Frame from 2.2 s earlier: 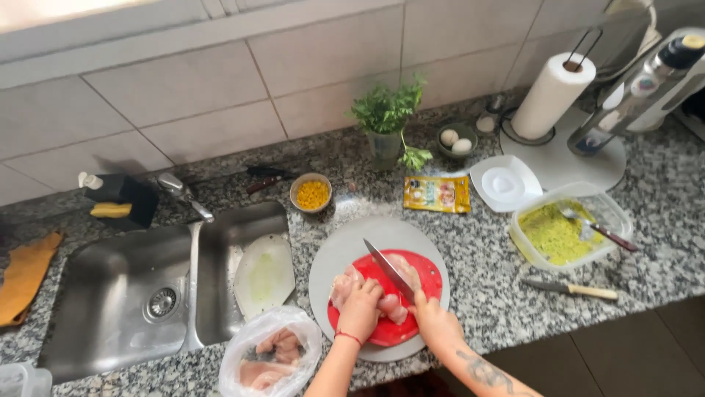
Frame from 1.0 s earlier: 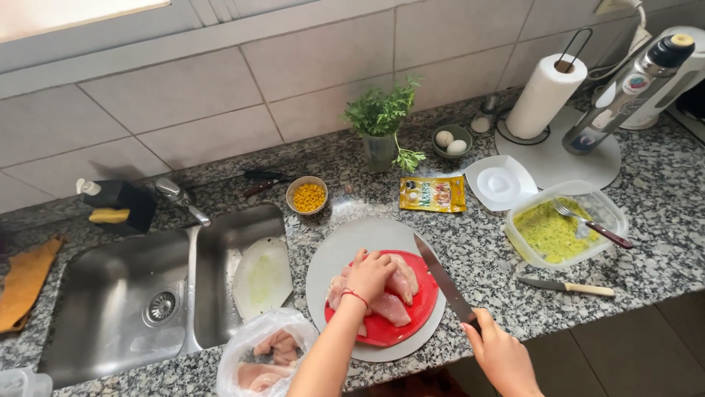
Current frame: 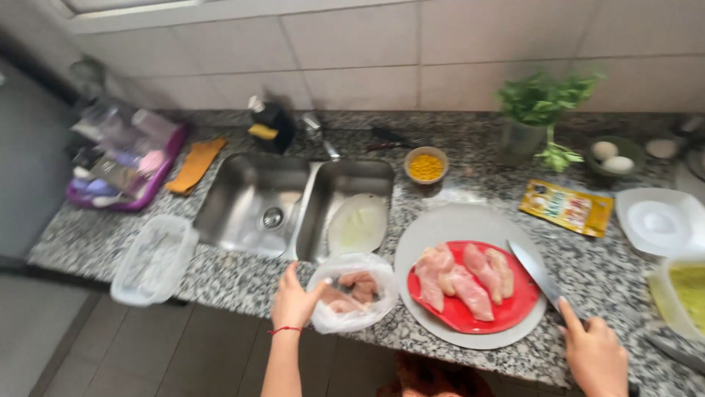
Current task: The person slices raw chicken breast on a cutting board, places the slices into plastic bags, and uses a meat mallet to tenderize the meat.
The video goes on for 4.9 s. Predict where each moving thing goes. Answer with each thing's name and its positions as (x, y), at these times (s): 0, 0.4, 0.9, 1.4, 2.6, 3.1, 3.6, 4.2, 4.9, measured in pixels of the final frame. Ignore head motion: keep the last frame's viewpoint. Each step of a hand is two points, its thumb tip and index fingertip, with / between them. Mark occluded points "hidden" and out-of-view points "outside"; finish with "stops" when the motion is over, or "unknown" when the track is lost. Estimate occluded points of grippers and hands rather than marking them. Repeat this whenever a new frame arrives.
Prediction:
large black-handled knife: (551, 292) (554, 307) stops
clear plastic bag with chicken: (352, 292) (348, 294) (319, 284) (337, 301) (317, 272) (319, 273) (320, 291) (331, 300) (321, 305)
left hand: (326, 281)/(295, 264) (317, 305)/(291, 282) (269, 289)/(267, 270) (257, 310)/(258, 278) (330, 279)/(323, 269) (314, 272)/(314, 268) (327, 276)/(318, 287) (335, 291)/(330, 277) (326, 299)/(327, 291)
right hand: (561, 334)/(564, 301) (407, 306)/(413, 280) (355, 282)/(355, 262) (408, 323)/(391, 281) (324, 266)/(339, 248) (328, 263)/(333, 256) (328, 264)/(340, 281) (333, 299)/(342, 272) (326, 299)/(329, 296)

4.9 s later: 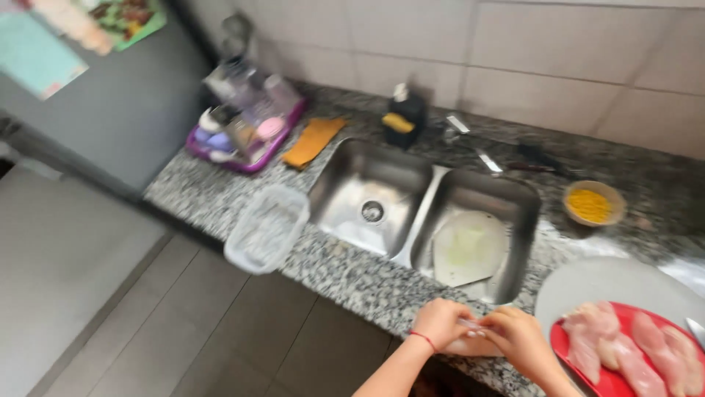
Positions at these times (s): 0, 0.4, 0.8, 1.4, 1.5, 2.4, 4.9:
large black-handled knife: (697, 331) (697, 331) (697, 331) (697, 331) (697, 331) outside hidden
clear plastic bag with chicken: (471, 337) (461, 319) (473, 293) outside outside outside outside
left hand: (478, 333)/(473, 322) (452, 315)/(455, 309) (477, 286)/(473, 280) outside outside outside unknown
right hand: (478, 332)/(478, 328) (507, 348)/(507, 318) (578, 384)/(580, 349) outside outside outside unknown

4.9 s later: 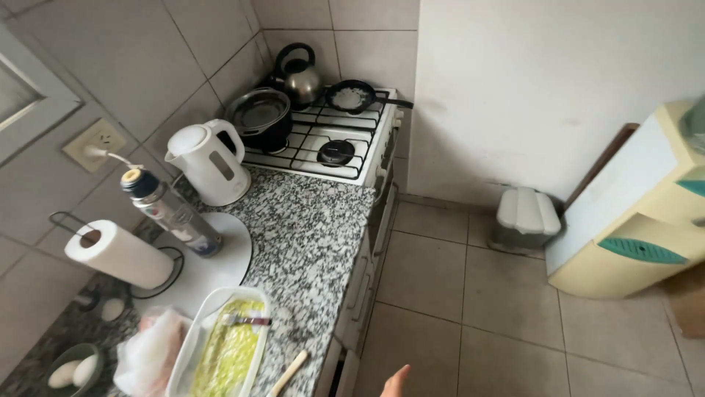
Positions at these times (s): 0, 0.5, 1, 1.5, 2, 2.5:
white kitchen drawer: (357, 289) (357, 289) (404, 287) (461, 298) stops

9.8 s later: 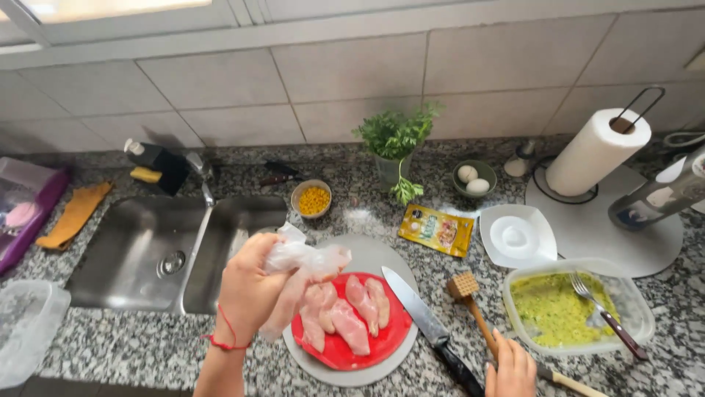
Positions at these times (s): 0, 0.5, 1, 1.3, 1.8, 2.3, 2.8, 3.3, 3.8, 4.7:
clear plastic bag with chicken: (300, 276) (318, 229) (341, 219) (345, 227) (333, 213) (328, 206) (336, 252) (335, 251) (346, 239) (344, 242)
wooden meat mallet: (480, 321) (459, 321) stops
medium raw chicken slice: (361, 302) (361, 302) (361, 302) (361, 302) (361, 302) (361, 302) (361, 302) (362, 303) (362, 305) (323, 292)
left hand: (290, 267)/(291, 247) (313, 225)/(313, 214) (344, 256)/(359, 215) (330, 257)/(333, 227) (319, 218)/(313, 193) (280, 190)/(283, 184) (278, 266)/(288, 255) (297, 267)/(303, 262) (335, 294)/(351, 287) (303, 303)/(308, 302)
right hand: (487, 367)/(493, 333) (467, 371)/(468, 343) (375, 286)/(383, 277) (337, 257)/(356, 235) (332, 231)/(347, 196) (371, 211)/(389, 193) (396, 299)/(399, 293) (319, 311)/(344, 276) (365, 270)/(387, 257) (378, 294)/(371, 290)

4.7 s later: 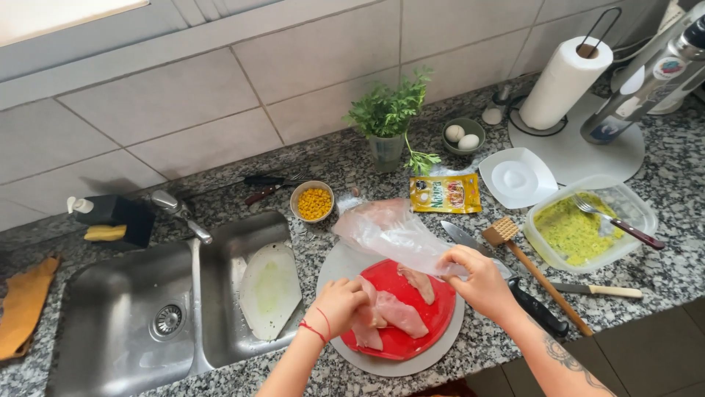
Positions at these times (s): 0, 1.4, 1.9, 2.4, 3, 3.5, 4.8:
clear plastic bag with chicken: (393, 234) (390, 234) (395, 235) (402, 234) (411, 261) (407, 271) (397, 282)
wooden meat mallet: (533, 272) (533, 272) (533, 272) (533, 272) (533, 272) (531, 265) (453, 319)
large raw chicken slice: (401, 314) (356, 296) (344, 303) stops
narrow raw chicken strip: (420, 283) (420, 283) (420, 288) (416, 294) stops
left hand: (358, 311)/(363, 308) (382, 325)/(370, 318) (409, 288)/(402, 277) (419, 304)/(424, 296) (418, 320)/(442, 298) (423, 374)/(419, 343) (413, 393)/(409, 349)
right hand: (450, 274)/(442, 272) (445, 266)/(441, 263) (461, 287)/(455, 241) (463, 267)/(454, 238) (480, 323)/(450, 323) (526, 314)/(541, 292) (476, 358)/(461, 358)

